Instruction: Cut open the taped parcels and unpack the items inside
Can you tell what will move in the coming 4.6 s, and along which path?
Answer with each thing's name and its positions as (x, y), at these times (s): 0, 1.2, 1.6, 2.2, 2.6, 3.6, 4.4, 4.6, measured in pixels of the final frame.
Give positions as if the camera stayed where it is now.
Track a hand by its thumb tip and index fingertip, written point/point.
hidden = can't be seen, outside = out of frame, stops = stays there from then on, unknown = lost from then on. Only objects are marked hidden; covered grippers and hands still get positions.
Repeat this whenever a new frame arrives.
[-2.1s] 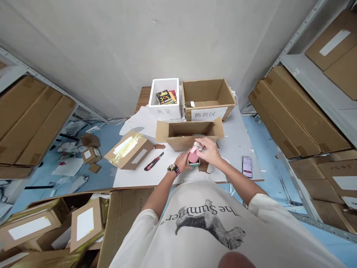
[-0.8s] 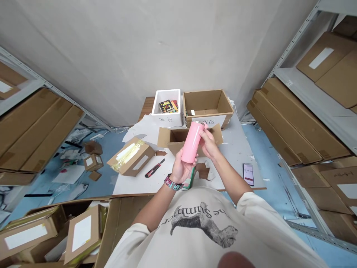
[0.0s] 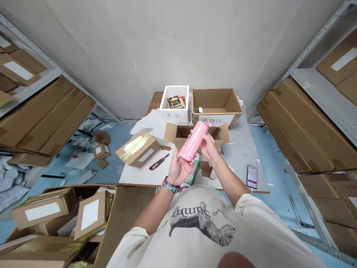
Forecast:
pink bottle with metal lid: (194, 141) (224, 157) (225, 159) (210, 150) (199, 153) (194, 153) (195, 158) (195, 157)
small green and white product box: (192, 173) (192, 168) (194, 170) (197, 164) (194, 168) (189, 162) (193, 167) (194, 165)
left hand: (179, 147)/(195, 149) (199, 165)/(195, 159) (194, 163)/(194, 161) (192, 168)/(194, 168) (189, 172)/(191, 171) (186, 164)/(187, 165) (197, 161)/(194, 154) (198, 160)/(195, 154)
right hand: (203, 133)/(196, 128) (223, 154)/(227, 146) (225, 155)/(228, 148) (209, 151)/(215, 146) (198, 153)/(204, 146) (191, 157)/(197, 148) (193, 161)/(196, 151) (193, 161)/(198, 152)

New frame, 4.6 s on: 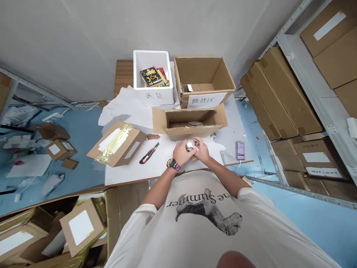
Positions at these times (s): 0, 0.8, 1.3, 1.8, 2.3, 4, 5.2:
left hand: (195, 148)/(191, 142) (193, 144)/(191, 139) (190, 145)/(186, 138) (186, 145)/(185, 139) (188, 144)/(187, 138) (184, 150)/(183, 143) (190, 156)/(186, 147)
right hand: (190, 149)/(193, 139) (195, 149)/(192, 140) (195, 149)/(196, 142) (194, 144)/(194, 144) (196, 144)/(196, 141) (194, 146)/(189, 143) (190, 157)/(190, 146)

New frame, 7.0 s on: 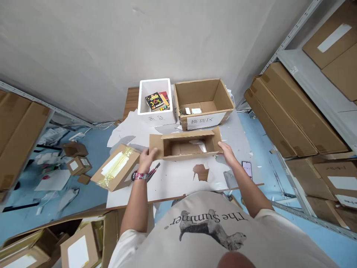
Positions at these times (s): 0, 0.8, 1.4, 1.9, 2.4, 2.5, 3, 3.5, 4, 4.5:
long open cardboard box: (187, 144) (205, 153) (279, 208) (280, 242) (276, 221) stops
parcel with yellow tape and white labels: (116, 168) (116, 168) (116, 168) (116, 168) (116, 168) (116, 168) (116, 173) (116, 167) (179, 164) (198, 161)
left hand: (157, 149)/(151, 146) (154, 169)/(157, 165) (276, 203)/(265, 192) (297, 259)/(293, 236) (198, 200)/(195, 192) (175, 203)/(174, 194) (110, 190)/(104, 188) (111, 181)/(106, 176) (168, 168)/(166, 162) (198, 172)/(194, 159)
right hand: (219, 143)/(217, 142) (257, 184)/(257, 178) outside outside (262, 204)/(258, 193) (228, 192)/(225, 182) (143, 171)/(141, 163) (136, 157)/(140, 151) (198, 160)/(198, 157) (219, 161)/(216, 162)

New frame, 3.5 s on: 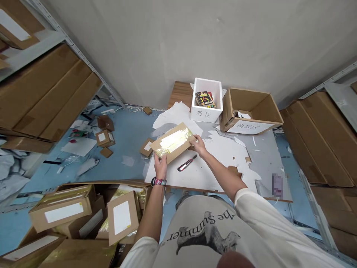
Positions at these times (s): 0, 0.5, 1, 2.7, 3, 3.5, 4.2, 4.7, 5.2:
parcel with yellow tape and white labels: (173, 144) (224, 157) (243, 159) (241, 168) (231, 169) (234, 166) (227, 163) (238, 165) (233, 164)
red and black utility knife: (187, 163) (187, 163) (187, 163) (187, 163) (187, 163) (187, 163) (189, 160) (211, 156) (244, 165)
left hand: (165, 155)/(159, 149) (213, 158)/(210, 152) (251, 168)/(245, 155) (223, 163)/(222, 164) (203, 161)/(207, 165) (217, 172)/(213, 164) (193, 165)/(189, 160) (212, 154)/(209, 155) (223, 172)/(216, 155)
right hand: (191, 140)/(191, 136) (242, 159)/(239, 157) (257, 166)/(251, 166) (255, 175)/(251, 167) (250, 178)/(248, 167) (250, 179)/(248, 173) (242, 170)/(241, 165) (244, 161)/(240, 156) (244, 166)/(239, 160)

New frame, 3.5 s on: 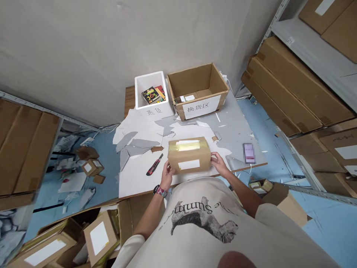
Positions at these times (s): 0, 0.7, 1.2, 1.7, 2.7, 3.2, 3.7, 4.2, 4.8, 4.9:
parcel with yellow tape and white labels: (189, 156) (186, 154) (186, 155) (187, 154) (190, 151) (189, 152) (191, 151) (190, 151) (178, 154) (178, 153)
red and black utility knife: (155, 165) (156, 163) (166, 154) (200, 150) (180, 151) (193, 150) (220, 144) (223, 144) (207, 153) (207, 153)
left hand: (174, 168)/(172, 160) (159, 167)/(155, 164) (160, 154)/(165, 153) (180, 166)/(171, 152) (180, 162)/(172, 148) (180, 162)/(171, 149) (181, 161)/(173, 148) (180, 160)/(173, 148) (183, 155)/(180, 143) (186, 154)/(184, 142)
right hand: (209, 162)/(209, 156) (203, 155)/(204, 150) (189, 149)/(189, 144) (198, 152)/(195, 147) (183, 155)/(176, 152) (196, 150)/(193, 150) (217, 147)/(214, 146) (224, 148)/(217, 145) (208, 156)/(203, 151) (208, 156)/(203, 151)

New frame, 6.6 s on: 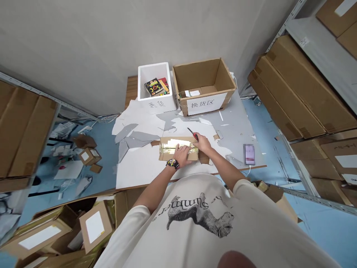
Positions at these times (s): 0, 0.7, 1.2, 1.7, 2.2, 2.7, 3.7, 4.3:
parcel with yellow tape and white labels: (179, 149) (178, 149) (179, 149) (179, 149) (190, 150) (190, 150) (190, 148) (189, 148)
red and black utility knife: (195, 136) (202, 151) (210, 154) (152, 150) (165, 159) (164, 163) (161, 165) (152, 146)
left hand: (192, 162)/(192, 149) (192, 162)/(192, 149) (196, 156)/(193, 142) (158, 153)/(159, 152) (162, 160)/(168, 159) (162, 163)/(164, 167) (158, 169)/(161, 161) (149, 150)/(150, 143)
right hand: (194, 143)/(194, 134) (201, 153)/(202, 155) (207, 151)/(205, 152) (183, 159)/(179, 151) (180, 164)/(179, 152) (181, 164)/(179, 153) (180, 150)/(176, 142) (178, 147)/(177, 142)

